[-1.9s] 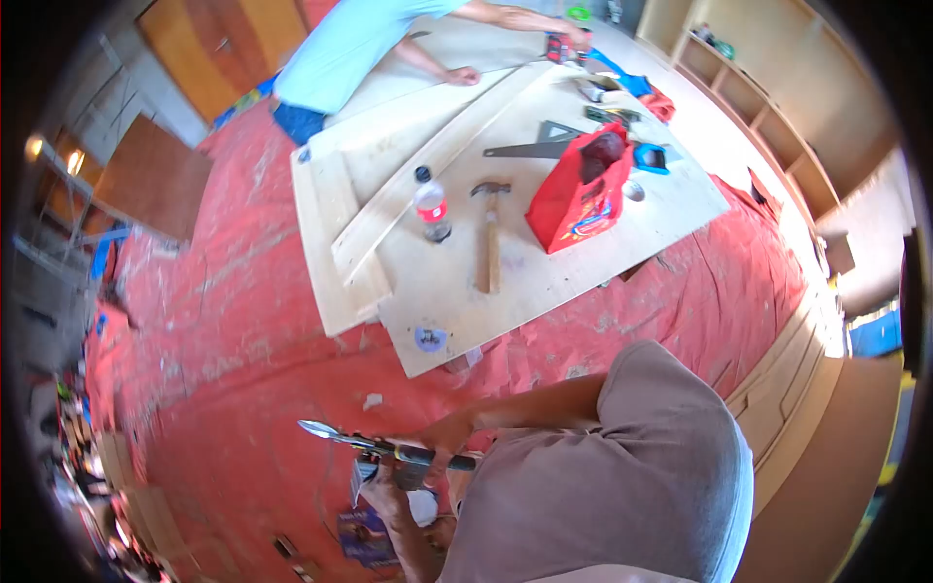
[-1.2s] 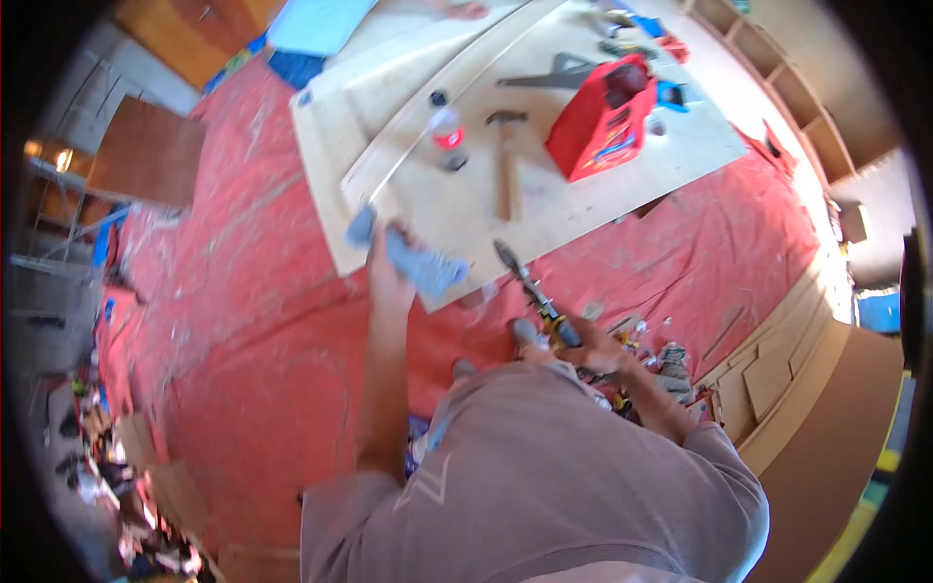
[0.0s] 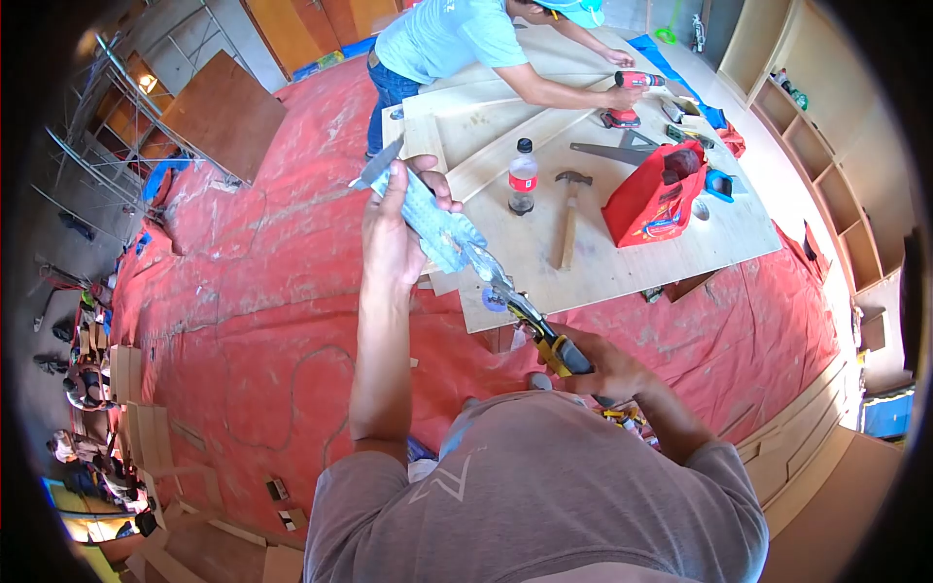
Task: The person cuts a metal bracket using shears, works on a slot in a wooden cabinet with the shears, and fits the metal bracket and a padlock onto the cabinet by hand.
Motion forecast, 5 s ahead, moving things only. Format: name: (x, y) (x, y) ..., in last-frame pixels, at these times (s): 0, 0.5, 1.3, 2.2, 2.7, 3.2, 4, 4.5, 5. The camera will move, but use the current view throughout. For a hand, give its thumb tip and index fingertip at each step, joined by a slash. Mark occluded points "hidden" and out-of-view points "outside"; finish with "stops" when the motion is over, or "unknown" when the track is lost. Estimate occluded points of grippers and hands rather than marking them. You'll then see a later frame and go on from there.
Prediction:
yellow and black metal shears: (528, 316) (525, 314) (524, 315) (527, 316) (527, 316) (530, 320) (528, 323) (545, 325) (532, 334)
bent metal bracket: (424, 211) (436, 217) (424, 218) (443, 228) (459, 228) (469, 230) (461, 248) (463, 232) (441, 231)
left hand: (392, 163)/(432, 162) (412, 170)/(447, 166) (391, 177)/(427, 169) (427, 191)/(454, 183) (449, 187)/(474, 191) (460, 190)/(484, 195) (446, 213)/(476, 212) (442, 206)/(454, 207) (421, 187)/(435, 182)

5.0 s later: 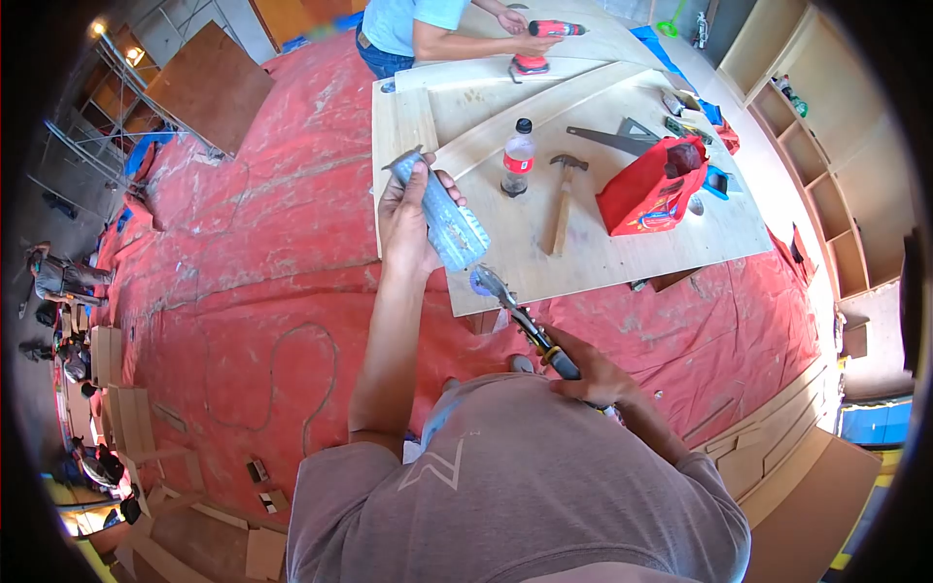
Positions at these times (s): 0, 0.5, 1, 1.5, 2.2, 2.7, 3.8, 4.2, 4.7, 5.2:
yellow and black metal shears: (528, 325) (532, 306) (530, 299) (516, 309) (513, 310) (517, 307) (515, 324) (519, 327) (413, 426) (431, 403)
bent metal bracket: (439, 213) (439, 213) (430, 216) (413, 194) (429, 193) (423, 200) (409, 208) (419, 378) hidden hidden
left hand: (419, 164)/(435, 159) (394, 169)/(410, 158) (389, 172)/(408, 161) (379, 164)/(424, 150) (418, 160)/(449, 155) (408, 171)/(430, 163) (421, 195)/(431, 194) (426, 367)/(428, 373) (431, 473)/(428, 473) (437, 443)/(437, 445)
right hand: (556, 386)/(542, 328) (547, 378)/(534, 317) (544, 370)/(532, 315) (553, 390)/(527, 356) (545, 379)/(521, 321) (549, 381)/(522, 338) (553, 379)/(537, 316) (540, 366)/(525, 340) (452, 434)/(438, 424) (478, 405)/(453, 392)

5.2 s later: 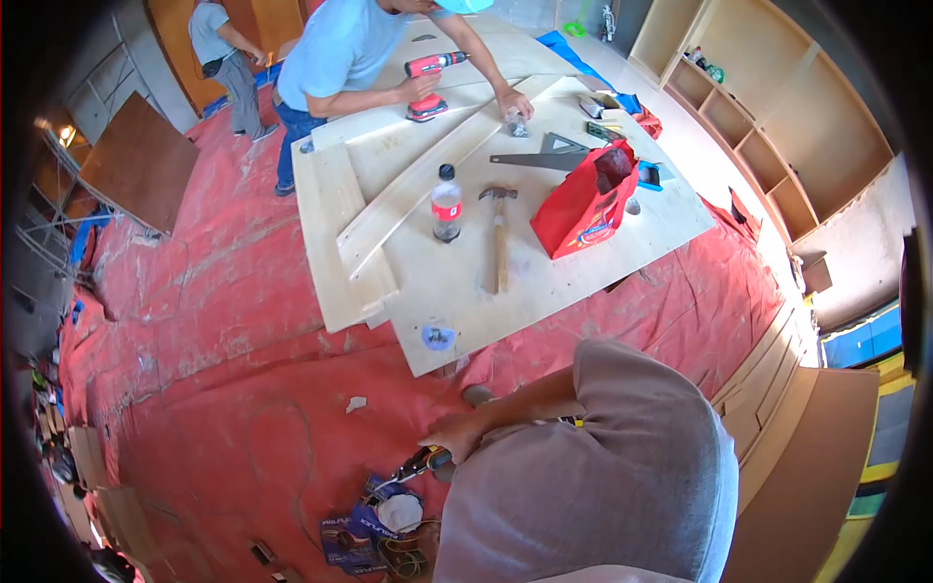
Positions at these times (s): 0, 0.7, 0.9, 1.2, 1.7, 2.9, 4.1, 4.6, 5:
yellow and black metal shears: (413, 466) (428, 412) (419, 444) (427, 502) (450, 557) (498, 533) stops
bent metal bracket: hidden hidden (464, 501) (508, 516) (551, 569) (586, 566) stops
left hand: (429, 497)/(430, 499) (444, 484)/(445, 488) (467, 505)/(465, 511) (503, 525)/(501, 539) (550, 574)/(556, 581) (505, 546)/(504, 540) stops
right hand: (458, 458)/(432, 451) (471, 404)/(447, 399) (456, 435)/(425, 431) (446, 485)/(426, 492) (456, 545)/(453, 544) (493, 523)/(494, 523) stops

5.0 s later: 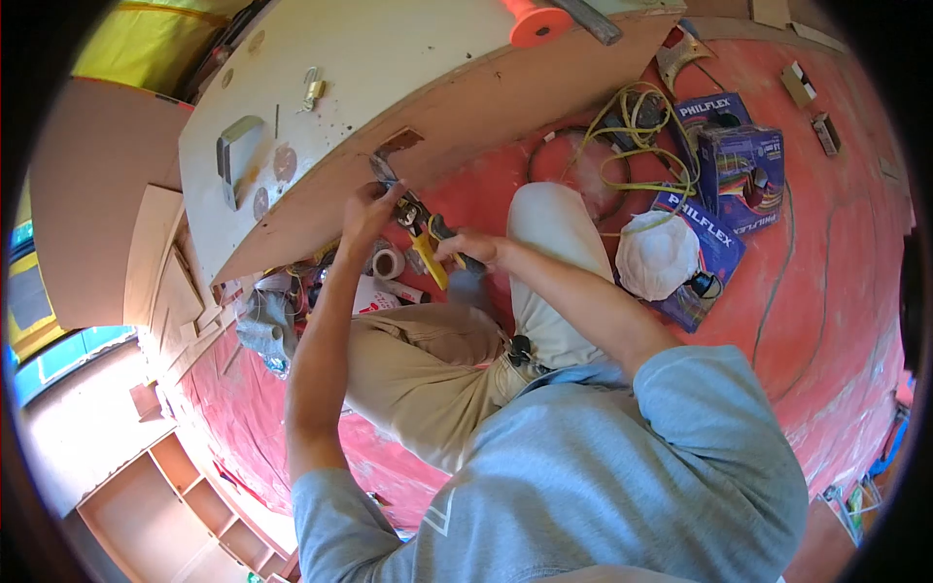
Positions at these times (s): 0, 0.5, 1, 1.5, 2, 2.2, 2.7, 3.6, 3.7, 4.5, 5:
left hand: (401, 183)/(396, 199) (401, 186)/(395, 194) (432, 199)/(425, 206) (435, 205)/(434, 219) (432, 207)/(423, 214) (434, 209)/(426, 215) (434, 208)/(429, 216) (448, 225)/(426, 230) (449, 224)/(429, 229) (448, 222)/(417, 232) (445, 222)/(431, 225)
right hand: (437, 258)/(424, 257) (440, 257)/(422, 253) (442, 246)/(429, 247) (441, 246)/(433, 250) (443, 244)/(435, 254) (443, 243)/(434, 253) (443, 243)/(434, 256) (443, 246)/(446, 248) (444, 246)/(444, 246) (444, 242)/(437, 254) (436, 254)/(431, 267)

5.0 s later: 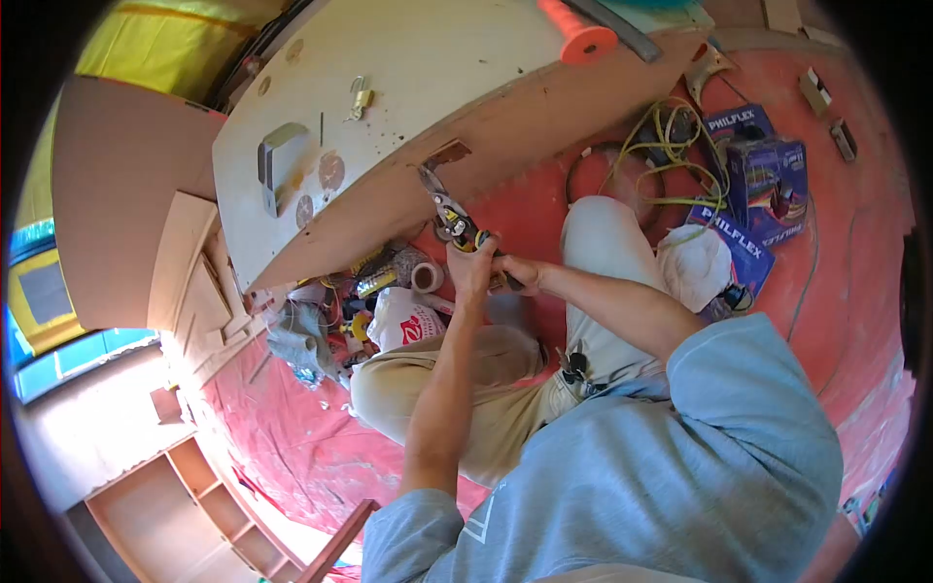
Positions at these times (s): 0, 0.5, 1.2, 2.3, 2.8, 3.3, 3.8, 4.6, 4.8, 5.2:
left hand: (492, 236)/(478, 239) (495, 238)/(484, 237) (459, 233)/(477, 239) (467, 251)/(483, 247) (463, 244)/(485, 244) (440, 237)/(470, 246) (442, 236)/(471, 242) (457, 228)/(463, 227) (470, 222)/(463, 231) (477, 210)/(471, 221)
right hand: (482, 267)/(477, 281) (484, 269)/(482, 279) (476, 272)/(472, 281) (473, 266)/(474, 272) (480, 272)/(476, 275) (496, 255)/(488, 241) (497, 264)/(491, 254) (507, 251)/(498, 239) (504, 248)/(497, 236) (515, 245)/(509, 220)

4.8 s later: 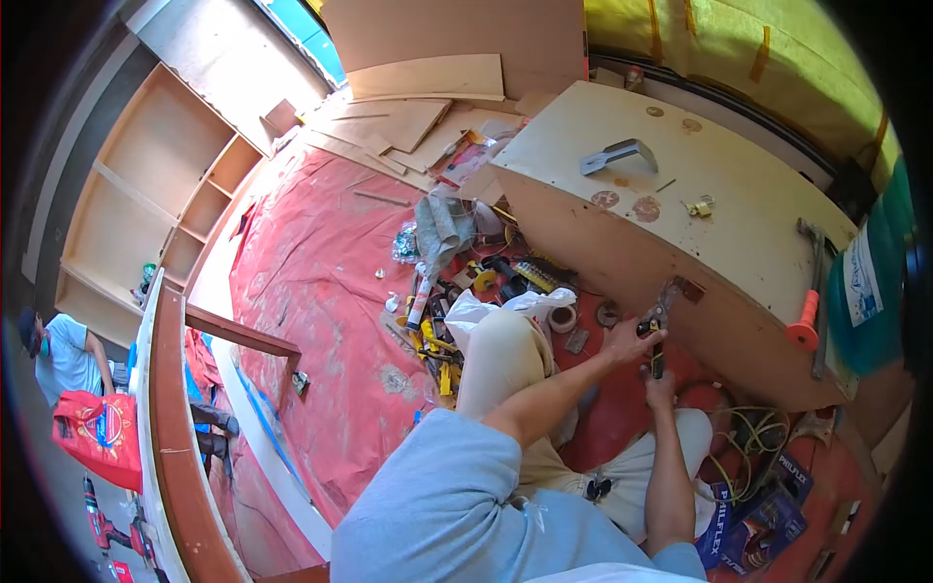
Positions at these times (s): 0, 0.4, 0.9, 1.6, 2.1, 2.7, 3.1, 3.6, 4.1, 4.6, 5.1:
yellow and black metal shears: (655, 324) (650, 327) (654, 320) (653, 314) (647, 314) (650, 326) (642, 311) (595, 303) (618, 316) (642, 337) (648, 335)
left hand: (661, 333)/(641, 330) (666, 332)/(651, 332) (666, 321)/(655, 323) (669, 317)/(654, 315) (665, 321)/(648, 313) (665, 332)/(655, 325) (657, 317)/(639, 310) (616, 299)/(601, 301) (633, 302)/(625, 307) (656, 314)/(657, 318) (672, 287)/(664, 280)
right hand: (642, 367)/(645, 357) (648, 373)/(660, 359) (650, 366)/(653, 363) (640, 360)/(649, 353) (628, 358)/(644, 345) (634, 370)/(643, 352) (647, 353)/(627, 338) (603, 343)/(587, 332) (624, 352)/(605, 344) (626, 373)/(618, 366) (624, 376)/(624, 379)

